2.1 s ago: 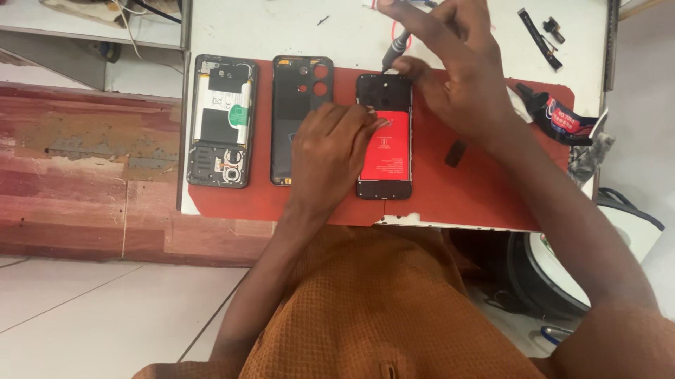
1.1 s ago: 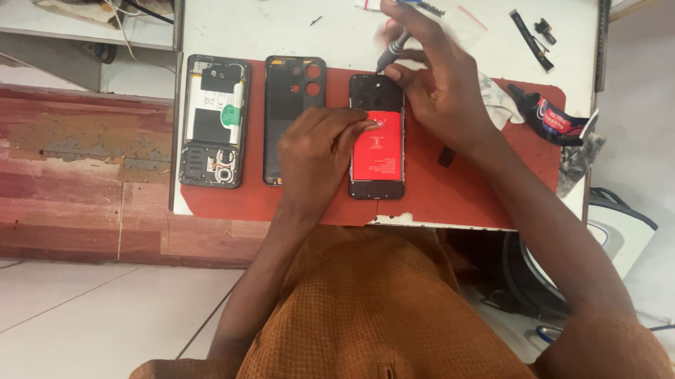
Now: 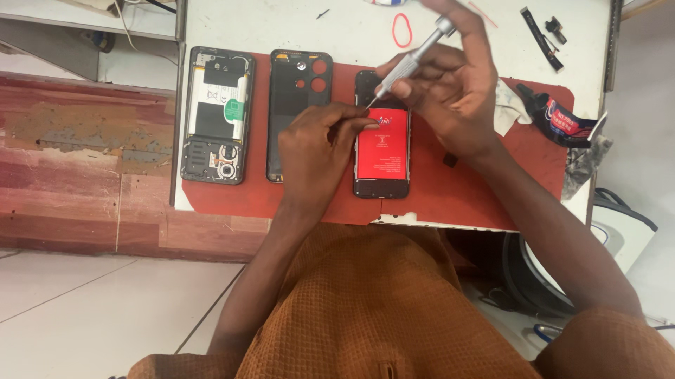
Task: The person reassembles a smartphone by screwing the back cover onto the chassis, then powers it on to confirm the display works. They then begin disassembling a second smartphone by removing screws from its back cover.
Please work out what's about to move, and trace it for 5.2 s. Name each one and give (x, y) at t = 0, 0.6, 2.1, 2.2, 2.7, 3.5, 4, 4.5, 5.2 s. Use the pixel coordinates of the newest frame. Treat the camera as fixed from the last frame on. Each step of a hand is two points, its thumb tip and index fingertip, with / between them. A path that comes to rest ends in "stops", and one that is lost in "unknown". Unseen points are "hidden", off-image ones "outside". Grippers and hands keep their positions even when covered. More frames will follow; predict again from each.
silver precision screwdriver: (409, 62) (397, 13) outside outside outside outside outside hidden hidden
left hand: (364, 116)/(360, 113) (337, 103)/(323, 101) (268, 62)/(237, 60) (255, 54)/(220, 54) outside outside outside outside outside
right hand: (397, 83)/(433, 3) (382, 13)/outside outside outside outside outside outside unknown

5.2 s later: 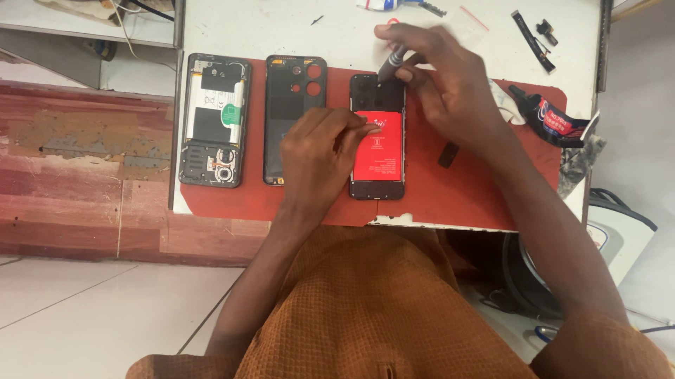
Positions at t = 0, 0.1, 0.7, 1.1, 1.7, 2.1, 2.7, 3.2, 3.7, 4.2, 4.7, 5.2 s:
silver precision screwdriver: (392, 61) (393, 63) (451, 112) (467, 125) (481, 149) (501, 152) (499, 125) (499, 124) (502, 140) (501, 152) (506, 155) (503, 148)
left hand: (374, 124)/(359, 125) (370, 123)/(354, 127) (398, 135)/(388, 130) (414, 141)/(405, 137) (423, 148)/(415, 147) (458, 172)/(441, 140) (451, 173)/(444, 152) (451, 173)/(444, 154) (456, 181)/(449, 162) (456, 178)/(449, 161) (455, 170)/(451, 162) (411, 168)/(409, 163)
right hand: (404, 67)/(383, 33) (408, 67)/(389, 30) (416, 110)/(445, 49) (433, 118)/(461, 66) (443, 137)/(468, 101) (467, 138)/(499, 110) (482, 111)/(524, 80) (483, 112)/(524, 81) (483, 121)/(519, 93) (484, 133)/(489, 112) (487, 135)/(488, 114) (488, 129)/(491, 109)

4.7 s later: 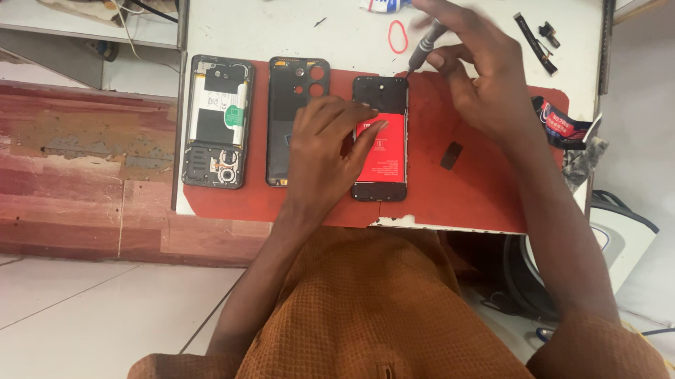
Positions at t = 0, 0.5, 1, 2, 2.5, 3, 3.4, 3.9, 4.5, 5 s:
silver precision screwdriver: (425, 46) (420, 39) (420, 16) (426, 25) (403, 47) stops
black phone back cover: (289, 114) (289, 114) (289, 114) (289, 114) (278, 91) (289, 14) (262, 52) (294, 73) (299, 90) (338, 108)
small SIM card tray: (289, 140) (289, 140) (290, 125) (229, 171) (234, 149) hidden hidden hidden hidden (256, 149)
left hand: (379, 127)/(370, 113) (268, 107)/(258, 93) (289, 135)/(282, 118) (224, 171)/(219, 156) (233, 147)/(225, 138) (261, 123)/(261, 101) (221, 81)/(288, 29) (292, 123)/(313, 81) (307, 118)/(311, 76) (343, 143)/(335, 81)
right hand: (427, 58)/(418, 3) (430, 50)/outside (414, 35)/outside (371, 63)/(371, 25) (322, 179)/(306, 162) (360, 127)/(357, 119) (359, 145)/(360, 130) (347, 119)/(344, 102) (351, 117)/(352, 99) (366, 96)/(367, 79)

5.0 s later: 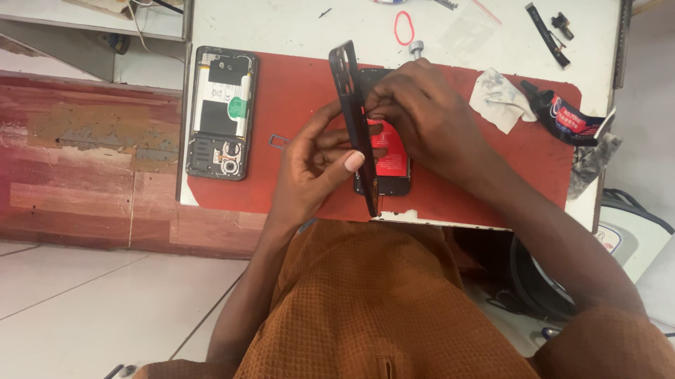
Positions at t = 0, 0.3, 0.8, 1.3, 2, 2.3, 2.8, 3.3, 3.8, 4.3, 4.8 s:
smartphone with red battery: (388, 139) (388, 139) (388, 139) (388, 139) (388, 139) (388, 139) (388, 139) (388, 139) (367, 148) (371, 150) (382, 159)
black phone back cover: (354, 126) (354, 132) (356, 138) (356, 143) (362, 145) (366, 148) (364, 150) (363, 153) (316, 131) (293, 123) (305, 120)
left hand: (358, 153)/(350, 97) (357, 159)/(351, 102) (360, 165)/(353, 110) (361, 171)/(351, 114) (365, 176)/(353, 117) (370, 179)/(359, 117) (369, 177)/(361, 119) (366, 181)/(352, 120) (321, 151)/(315, 106) (292, 139)/(309, 107) (303, 142)/(312, 102)
right hand: (378, 110)/(379, 96) (366, 116)/(372, 93) (374, 120)/(367, 89) (370, 134)/(364, 98) (370, 136)/(367, 99) (374, 135)/(372, 101) (377, 137)/(368, 100) (368, 140)/(363, 105) (373, 142)/(382, 79) (379, 156)/(400, 82) (387, 171)/(416, 107)

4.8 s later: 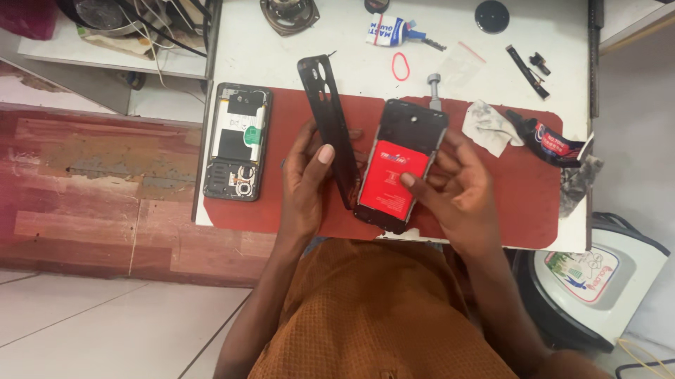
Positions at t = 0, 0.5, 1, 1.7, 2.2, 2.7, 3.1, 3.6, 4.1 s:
smartphone with red battery: (401, 165) (398, 130) (392, 129) (393, 130) (400, 164) (414, 171) (415, 167) (421, 132) (402, 127)
black phone back cover: (329, 128) (365, 142) (373, 141) (382, 130) (396, 168) (409, 176) (411, 172) (417, 136) (399, 131)
left hand: (328, 147)/(335, 114) (370, 161)/(345, 104) (382, 164)/(352, 105) (400, 172)/(341, 102) (352, 158)/(368, 154) (373, 172)/(391, 163) (378, 172)/(393, 159) (381, 152)/(383, 132) (370, 151)/(368, 132)
right hand: (404, 177)/(431, 121) (398, 134)/(433, 73) (385, 146)/(404, 89) (403, 153)/(420, 114) (418, 171)/(421, 157) (449, 190)/(435, 167) (450, 183)/(437, 168) (441, 139)/(428, 134) (416, 149)/(404, 150)

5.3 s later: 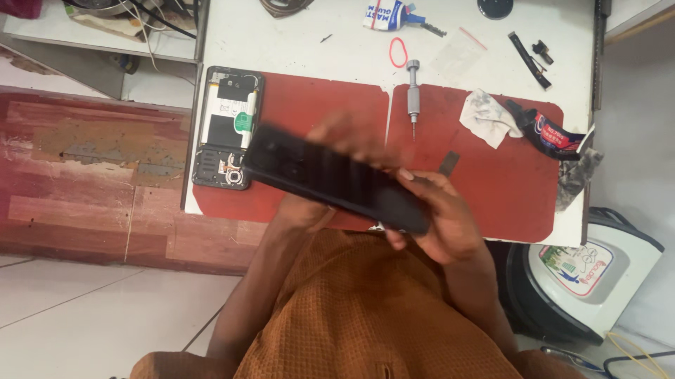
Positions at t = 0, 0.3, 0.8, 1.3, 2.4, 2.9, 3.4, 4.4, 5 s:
smartphone with red battery: (337, 179) (315, 149) (323, 169) (336, 171) (354, 182) (369, 170) (358, 145) (416, 162) (429, 167)
black phone back cover: (337, 181) (315, 150) (323, 170) (336, 172) (354, 186) (369, 170) hidden hidden hidden
small SIM card tray: (280, 154) (280, 154) (280, 154) (280, 154) (280, 154) (280, 154) (286, 157) (293, 161) (328, 162)
left hand: (336, 189)/(346, 134) (318, 161)/(313, 146) (329, 170)/(319, 156) (356, 171)/(342, 163) (354, 171)/(353, 167) (378, 171)/(371, 162) (352, 154)/(315, 85) (289, 162)/(302, 142) (326, 157)/(330, 149)
right hand: (417, 172)/(395, 188) (418, 187)/(404, 145) (392, 170)/(394, 151) (397, 162)/(396, 140) (390, 171)/(371, 148) (400, 161)/(399, 131) (380, 168)/(367, 170) (462, 157)/(392, 138) (464, 161)/(400, 137)

